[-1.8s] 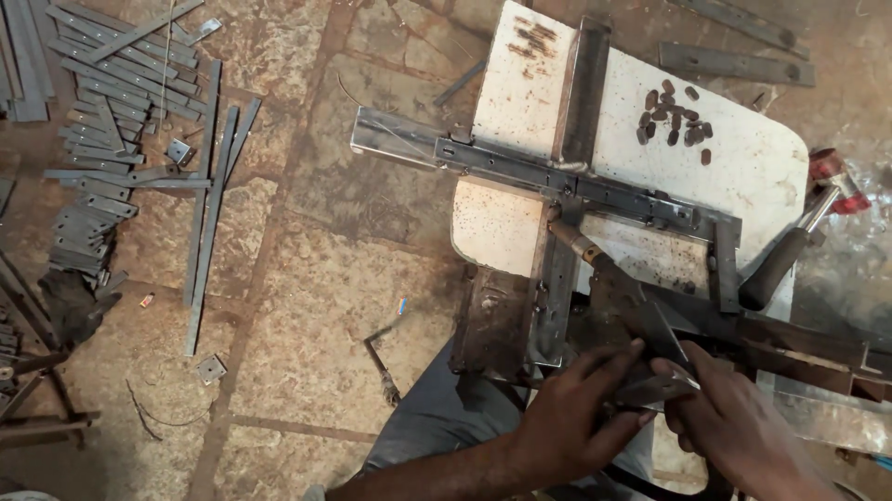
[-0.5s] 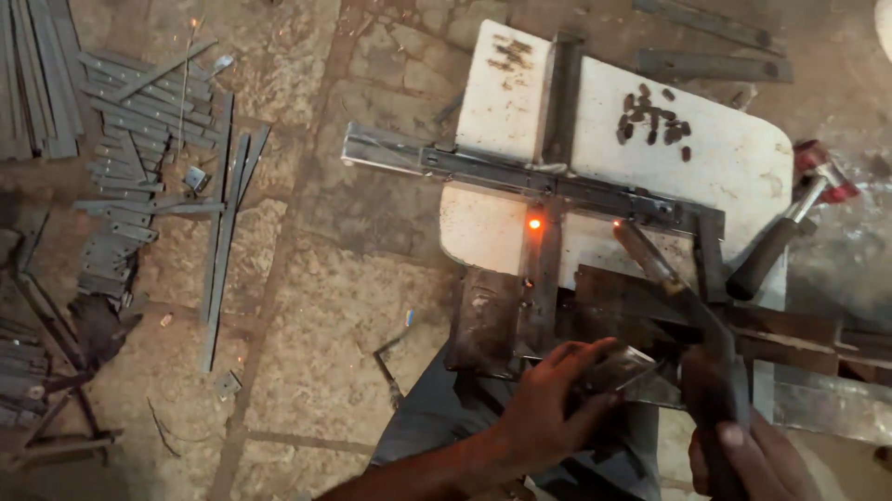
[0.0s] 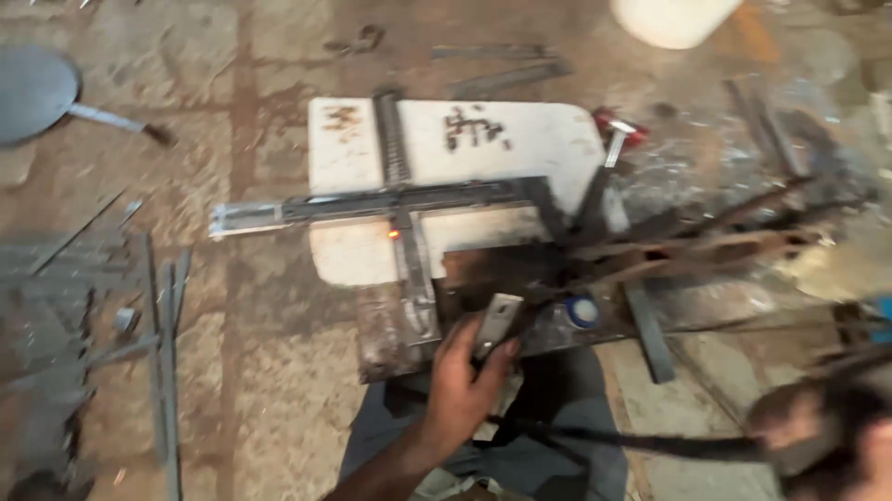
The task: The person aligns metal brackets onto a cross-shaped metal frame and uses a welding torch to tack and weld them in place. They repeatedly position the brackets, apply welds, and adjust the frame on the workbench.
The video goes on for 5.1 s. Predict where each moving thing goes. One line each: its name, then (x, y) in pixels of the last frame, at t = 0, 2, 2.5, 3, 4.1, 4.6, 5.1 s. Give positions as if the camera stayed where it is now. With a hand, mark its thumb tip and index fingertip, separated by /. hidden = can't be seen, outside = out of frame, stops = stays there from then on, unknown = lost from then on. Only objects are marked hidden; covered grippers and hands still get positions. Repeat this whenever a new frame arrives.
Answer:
welding torch with black cable: (833, 411) hidden (693, 57) (652, 156) (630, 184) stops
flat metal bar with holes: (495, 328) (473, 310) (398, 348) (308, 379) (490, 397) (455, 378) (449, 374)
left hand: (511, 343)/(500, 309) (451, 326)/(433, 308) (403, 360)/(402, 353) (336, 384)/(338, 379) (378, 375)/(374, 361) (382, 375)/(361, 353) (387, 382)/(365, 355)

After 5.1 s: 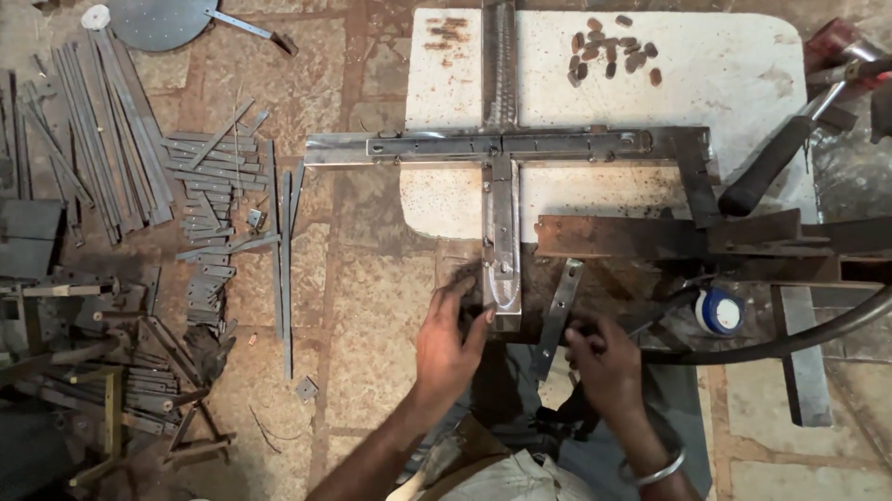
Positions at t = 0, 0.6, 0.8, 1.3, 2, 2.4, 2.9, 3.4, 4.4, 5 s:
flat metal bar with holes: (556, 320) (565, 304) stops
small rusty metal pin: hidden hidden hidden hidden hidden hidden hidden hidden (569, 71) (593, 334)
left hand: (488, 312)/(470, 281) (495, 319)/(474, 280) (494, 318)/(474, 279) (492, 315)/(474, 281) (487, 306)/(470, 269) (604, 128)/(597, 100) (639, 71)/(648, 61) (624, 53)/(627, 54) (577, 85)/(584, 75) (586, 334)/(590, 323)
right hand: (570, 336)/(578, 317) (552, 330)/(556, 304) (531, 305)/(528, 267) (534, 302)/(520, 260) (601, 305)/(615, 274) (582, 300)/(588, 287) (582, 299)/(590, 288) (580, 303)/(587, 290) (601, 315)/(609, 302) (596, 358)/(599, 330)

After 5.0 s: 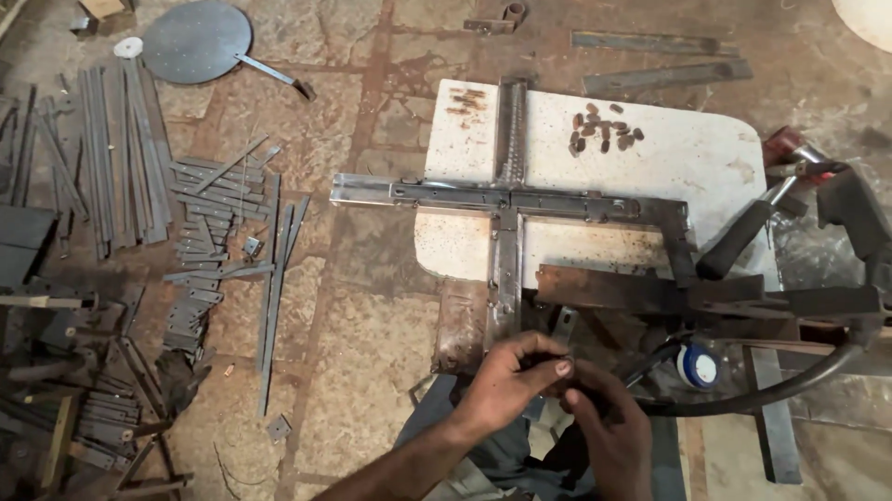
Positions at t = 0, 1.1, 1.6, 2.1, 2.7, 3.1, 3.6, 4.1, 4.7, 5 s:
small rusty metal pin: (571, 369) (582, 379) (543, 320) (526, 308) stops
left hand: (565, 365)/(570, 357) (573, 376)/(582, 389) (519, 388)/(521, 381) (504, 387)/(506, 382) (500, 380)/(505, 377) (497, 358)/(498, 346) (495, 367)/(495, 356) (496, 356)/(500, 343) (497, 324)/(516, 303) (501, 319)/(517, 300)
right hand: (573, 393)/(577, 367) (584, 397)/(593, 373) (544, 331)/(546, 315) (526, 318)/(529, 304) (530, 315)/(533, 302) (526, 317)/(532, 302) stops

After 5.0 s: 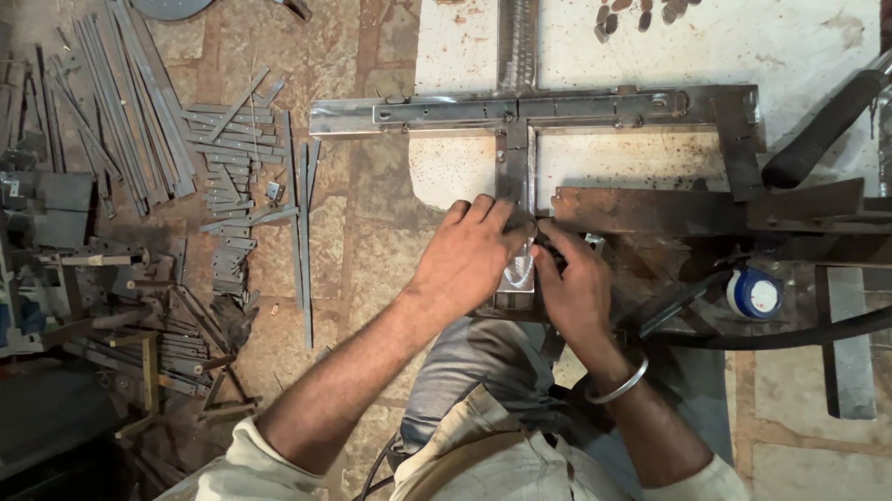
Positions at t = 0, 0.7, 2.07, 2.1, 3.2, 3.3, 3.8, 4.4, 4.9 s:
flat metal bar with holes: (552, 341) (552, 341) (552, 341) (552, 341) (566, 330) (557, 351) (391, 286) (572, 176) (575, 183)
left hand: (502, 251)/(521, 228) (502, 251)/(514, 234) (498, 250)/(521, 231) (498, 249)/(521, 232) (564, 348)/(561, 362) (542, 376)/(538, 385) (421, 308)/(440, 300) (557, 195)/(565, 181) (562, 203)/(567, 188)
right hand: (533, 248)/(544, 222) (530, 256)/(537, 226) (543, 242)/(549, 219) (542, 241)/(548, 218) (539, 232)/(542, 212) stops

